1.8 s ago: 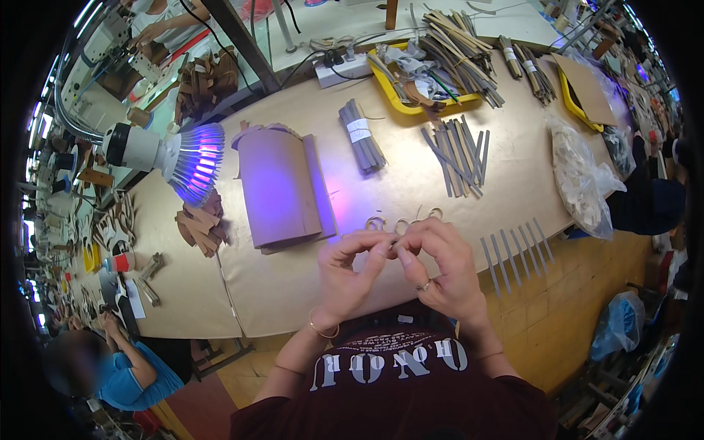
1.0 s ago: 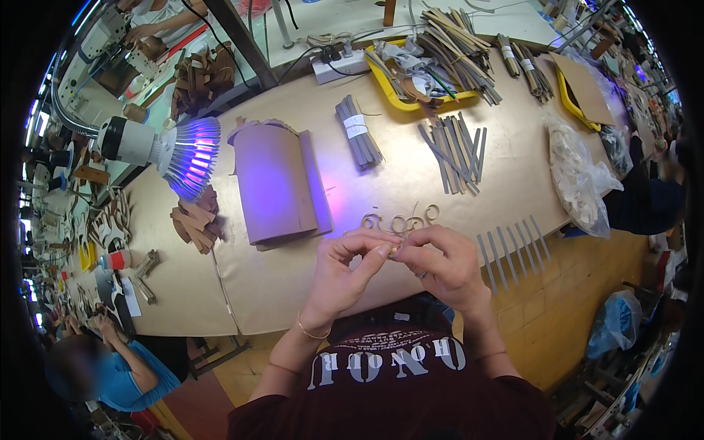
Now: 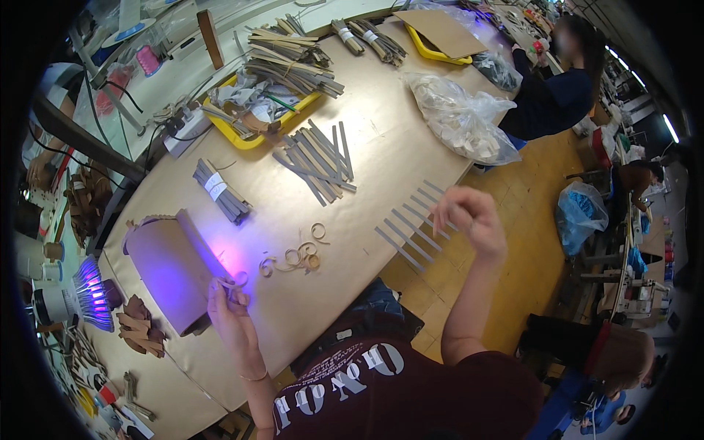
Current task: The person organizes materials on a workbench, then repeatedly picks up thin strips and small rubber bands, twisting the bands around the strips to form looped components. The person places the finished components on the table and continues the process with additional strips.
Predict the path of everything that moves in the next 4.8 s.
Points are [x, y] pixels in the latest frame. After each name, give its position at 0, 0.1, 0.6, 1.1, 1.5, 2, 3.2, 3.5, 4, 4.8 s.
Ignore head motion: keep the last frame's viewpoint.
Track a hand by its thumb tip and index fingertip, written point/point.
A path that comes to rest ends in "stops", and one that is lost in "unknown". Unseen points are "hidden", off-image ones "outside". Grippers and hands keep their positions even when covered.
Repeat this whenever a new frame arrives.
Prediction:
thin gray strip: [443, 205] [449, 188] stops
thin gray strip: hidden hidden hidden [324, 182] [332, 188] [261, 275] [196, 316] [234, 290] [235, 289] [183, 352]
curled tan backing paper: [236, 280] [240, 292] [282, 289] [252, 279] [267, 272] hidden hidden hidden hidden hidden
left hand: [214, 282]/[223, 280] [221, 285]/[230, 284] [271, 285]/[278, 285] [262, 286]/[256, 287] [267, 284]/[256, 276] [253, 251]/[243, 234] [269, 275]/[257, 259] [267, 291]/[257, 280] [266, 292]/[258, 284] [145, 403]/[139, 387]
right hand: [448, 214]/[436, 206] [446, 188]/[446, 182] [443, 179]/[463, 165] [348, 190]/[351, 177] [353, 190]/[351, 195] [304, 240]/[300, 235] [286, 258]/[281, 257] [277, 285]/[271, 282] [276, 288]/[271, 285] [302, 253]/[305, 248]

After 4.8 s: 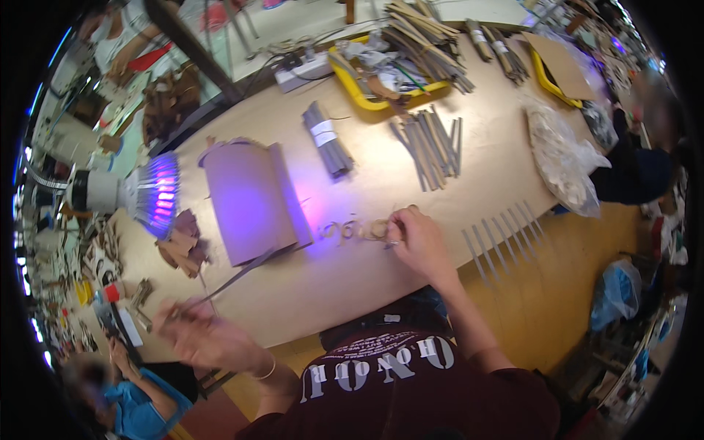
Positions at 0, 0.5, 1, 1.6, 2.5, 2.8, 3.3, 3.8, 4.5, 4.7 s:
thin gray strip: [229, 283] [362, 293] [372, 263] [544, 213] stops
thin gray strip: hidden hidden hidden hidden hidden hidden hidden [441, 134] [387, 233] [373, 220]
curled tan backing paper: [391, 243] hidden hidden hidden [342, 254] [344, 253] [347, 252] [347, 252] hidden hidden
clear plastic bag of pale scraps: [562, 159] [562, 159] [562, 159] [562, 159] [569, 150] [578, 133] stops
left hand: [165, 324]/[165, 305] [337, 288]/[330, 287] [376, 272]/[358, 223] [377, 275]/[376, 268] [357, 274]/[349, 252] [355, 271]/[349, 251] [359, 272]/[353, 255] [361, 272]/[357, 258] [383, 240]/[382, 225] [377, 242]/[380, 230]
right hand: [388, 227]/[391, 223] [376, 279]/[362, 254] [374, 270]/[368, 268] [536, 206]/[534, 216] [534, 156]/[536, 168] [539, 129]/[547, 135] [403, 143]/[421, 138] [440, 129]/[439, 131] [387, 243]/[390, 247] [402, 236]/[402, 229]

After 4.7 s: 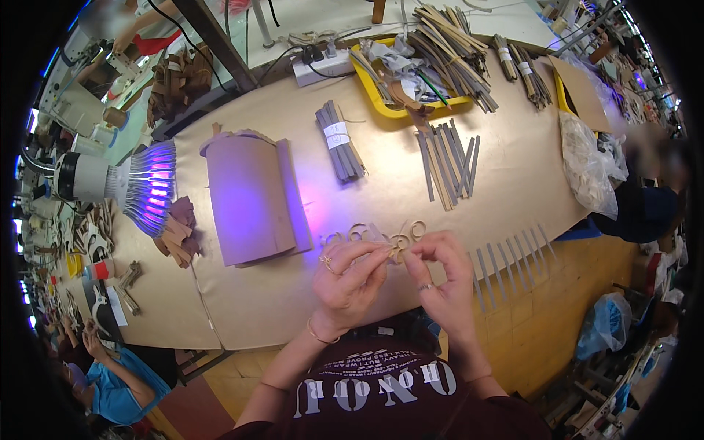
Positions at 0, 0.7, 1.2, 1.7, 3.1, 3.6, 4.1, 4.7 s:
thin gray strip: [380, 235] [399, 260] [397, 265] [393, 250] [551, 227] hidden hidden hidden
thin gray strip: hidden hidden hidden hidden hidden [467, 152] [468, 140] [424, 212]
curled tan backing paper: hidden hidden [398, 262] [348, 259] [340, 262] [340, 262] [340, 262] hidden
tan paper ring: [418, 229] [418, 229] [418, 229] [418, 229] [404, 215] [381, 185] stops
bunch of tan paper curls: [397, 244] [397, 244] [397, 244] [397, 244] [372, 242] [341, 223] stops
left hand: [380, 258]/[386, 248] [382, 273]/[393, 259] [387, 276]/[392, 262] [337, 252]/[351, 255] [408, 272]/[412, 236] [444, 399]/[461, 397] outside [401, 231]/[409, 209]
right hand: [407, 256]/[409, 248] [404, 272]/[402, 266] [404, 273]/[405, 269] [391, 280]/[393, 250] [552, 220]/[575, 222] [465, 166]/[471, 176] [471, 159]/[470, 165] [428, 226]/[432, 220]

